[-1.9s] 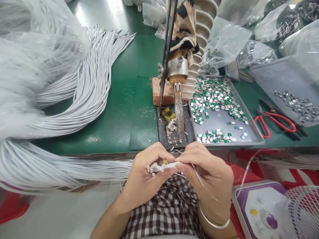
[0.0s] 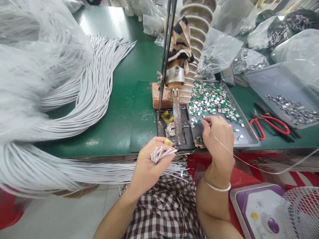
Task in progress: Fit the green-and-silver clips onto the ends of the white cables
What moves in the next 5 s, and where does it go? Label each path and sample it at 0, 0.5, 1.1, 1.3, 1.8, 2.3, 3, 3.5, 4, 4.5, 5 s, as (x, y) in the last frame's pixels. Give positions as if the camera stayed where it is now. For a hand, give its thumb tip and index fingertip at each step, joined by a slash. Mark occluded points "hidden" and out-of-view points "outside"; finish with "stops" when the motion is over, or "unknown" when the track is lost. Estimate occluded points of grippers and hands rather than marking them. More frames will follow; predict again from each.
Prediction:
bunch of white cables: (159, 155) (158, 149) (158, 149) (158, 147) (156, 148) (163, 147) (159, 145) (156, 139) (159, 144) (173, 172) (167, 168)
thin solder wire: (230, 153) (214, 155) (207, 175) (214, 168) (212, 172) (212, 170) (210, 179) (203, 178) (213, 176) (211, 185) (222, 177)
green-and-silver clip: (200, 121) (187, 140) (180, 145) (181, 145) (180, 145) (181, 145) (177, 142) (178, 142) (177, 141) hidden hidden
left hand: (172, 153)/(174, 154) (169, 145)/(172, 153) (170, 144)/(173, 153) (170, 144)/(172, 152) (170, 143)/(172, 153) (174, 148)/(173, 156) (173, 147)/(170, 158) (174, 142)/(171, 150) (174, 146)/(171, 157) (173, 163)/(179, 174) (175, 162)/(180, 170)
right hand: (202, 120)/(199, 121) (192, 138)/(191, 136) (195, 144)/(188, 138) (193, 143)/(190, 142) (190, 146)/(185, 144) (189, 144)/(186, 149) (190, 147)/(188, 140) (187, 145)/(185, 144) (200, 153)/(192, 153) (184, 163)/(184, 163) (189, 159)/(186, 171)

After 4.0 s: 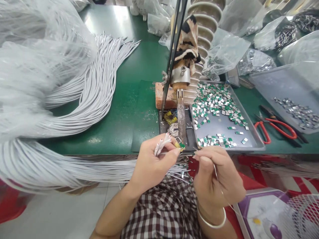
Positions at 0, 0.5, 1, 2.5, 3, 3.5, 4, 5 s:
bunch of white cables: (161, 145) (176, 174) (169, 170) (159, 151) (158, 147) (164, 151) (158, 141) (176, 172)
thin solder wire: (218, 181) (216, 190) (227, 182) (215, 188) (216, 182) (212, 183) (211, 181) (224, 196)
green-and-silver clip: hidden hidden hidden (186, 149) (187, 143) (183, 144) (180, 139) hidden
left hand: (178, 148)/(174, 158) (175, 165)/(182, 176) (178, 164)/(183, 172) (175, 148)/(180, 155) (174, 143)/(179, 150) (178, 151)/(178, 158) (177, 144)/(174, 154) (186, 172)/(185, 186)
right hand: (204, 156)/(196, 156) (187, 165)/(188, 166) (193, 162)/(189, 174) (199, 146)/(192, 138) (193, 147)/(191, 144) (189, 145)/(186, 151) (194, 145)/(190, 144) (189, 169)/(189, 168)

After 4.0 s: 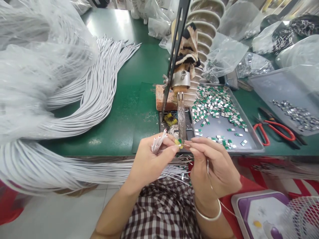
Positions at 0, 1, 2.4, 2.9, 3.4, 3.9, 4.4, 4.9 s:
bunch of white cables: (158, 143) (177, 174) (162, 158) (161, 155) (159, 155) (158, 153) (165, 155) (157, 146)
thin solder wire: (210, 183) (223, 198) (223, 167) (213, 176) (221, 179) (223, 180) (217, 189) (213, 185)
left hand: (177, 146)/(174, 156) (186, 173)/(185, 188) (174, 152)/(175, 159) (175, 150)/(177, 157) (175, 151)/(175, 158) (174, 150)/(174, 157) (179, 153)/(181, 161) (177, 146)/(172, 155)
right hand: (194, 147)/(190, 146) (189, 170)/(190, 170) (204, 131)/(199, 133) (187, 149)/(188, 147) (204, 147)/(203, 145) (195, 148)/(196, 147) (190, 148)/(185, 152) (193, 146)/(192, 143)

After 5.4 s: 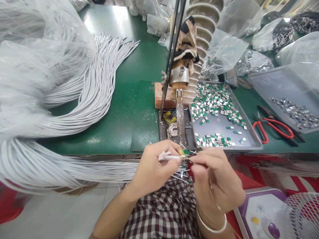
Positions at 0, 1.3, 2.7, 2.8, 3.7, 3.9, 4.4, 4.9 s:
bunch of white cables: (165, 157) (165, 160) (153, 156) (153, 155) (154, 153) (162, 154) (154, 147) (151, 149)
thin solder wire: (213, 193) (227, 170) (209, 180) (211, 183) (221, 186) (213, 184) (211, 180) (208, 182)
green-and-silver clip: hidden hidden (182, 147) (184, 149) (184, 147) (183, 144) (177, 138) (178, 141)
left hand: (180, 158)/(177, 165) (180, 156)/(183, 159) (172, 149)/(175, 158) (173, 148)/(175, 157) (172, 148)/(174, 157) (177, 150)/(180, 157) (175, 146)/(174, 155) (176, 146)/(176, 157)
right hand: (192, 162)/(191, 159) (201, 130)/(197, 133) (185, 153)/(186, 152) (192, 151)/(191, 145) (204, 148)/(191, 153) (188, 144)/(185, 150) (193, 145)/(195, 141) (185, 148)/(186, 149)

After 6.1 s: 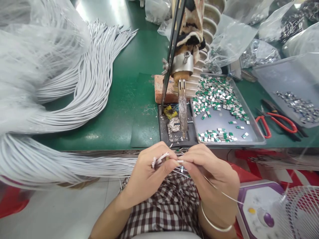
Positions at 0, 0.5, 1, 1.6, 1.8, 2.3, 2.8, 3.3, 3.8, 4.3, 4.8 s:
bunch of white cables: (159, 160) (157, 154) (159, 149) (160, 146) (161, 146) (160, 145) (156, 141) (157, 143) (159, 139) (156, 139) (159, 138)
thin solder wire: (222, 193) (239, 169) (233, 156) (220, 173) (213, 166) (221, 170) (216, 163) (224, 169) (214, 161) (214, 173) (218, 173)
green-and-silver clip: hidden hidden hidden (185, 140) (185, 140) (187, 143) (187, 140) (185, 142) (185, 137) (182, 137) (180, 135)
left hand: (179, 160)/(176, 166) (175, 154)/(173, 161) (173, 146)/(175, 152) (174, 143)/(179, 151) (176, 144)/(180, 151) (175, 144)/(179, 152) (174, 139)/(177, 149) (173, 143)/(176, 153) (177, 142)/(174, 153) (176, 142)/(175, 151) (173, 139)/(173, 150)
right hand: (183, 162)/(181, 164) (208, 136)/(202, 138) (203, 128)/(198, 127) (188, 142)/(186, 138) (188, 142)/(187, 138) (207, 143)/(203, 136) (198, 139)/(194, 137) (213, 145)/(200, 140) (197, 142)/(195, 140) (194, 144)/(189, 144) (194, 142)/(191, 142)

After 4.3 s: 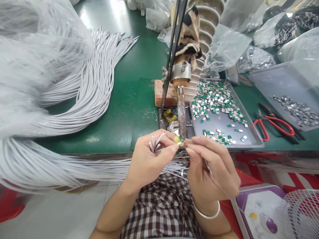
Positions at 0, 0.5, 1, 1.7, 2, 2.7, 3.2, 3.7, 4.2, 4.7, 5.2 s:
bunch of white cables: (156, 143) (159, 142) (159, 145) (163, 150) (140, 153) (160, 161) (162, 157) (164, 158) (164, 157) (160, 156) (163, 152)
thin solder wire: (212, 176) (216, 176) (214, 179) (218, 173) (235, 175) (212, 195) (209, 192) (213, 183) (218, 181) (233, 175) (218, 170)
green-and-silver clip: (181, 141) (179, 138) (184, 142) (186, 148) (194, 162) hidden hidden hidden hidden hidden hidden
left hand: (175, 145)/(174, 154) (172, 142)/(172, 154) (172, 142)/(176, 154) (174, 147)/(179, 160) (157, 146)/(166, 156) (176, 161)/(175, 167) (179, 158)/(175, 163) (179, 156)/(174, 165) (179, 155)/(173, 164) (176, 157)/(173, 163) (175, 148)/(177, 153)
right hand: (193, 147)/(188, 147) (193, 145)/(190, 146) (190, 144)/(187, 143) (191, 149)/(187, 146) (212, 151)/(202, 154) (183, 162)/(177, 165) (183, 160)/(179, 162) (191, 157)/(191, 156) (184, 156)/(180, 158) (200, 140)/(198, 147) (193, 139)/(191, 140)

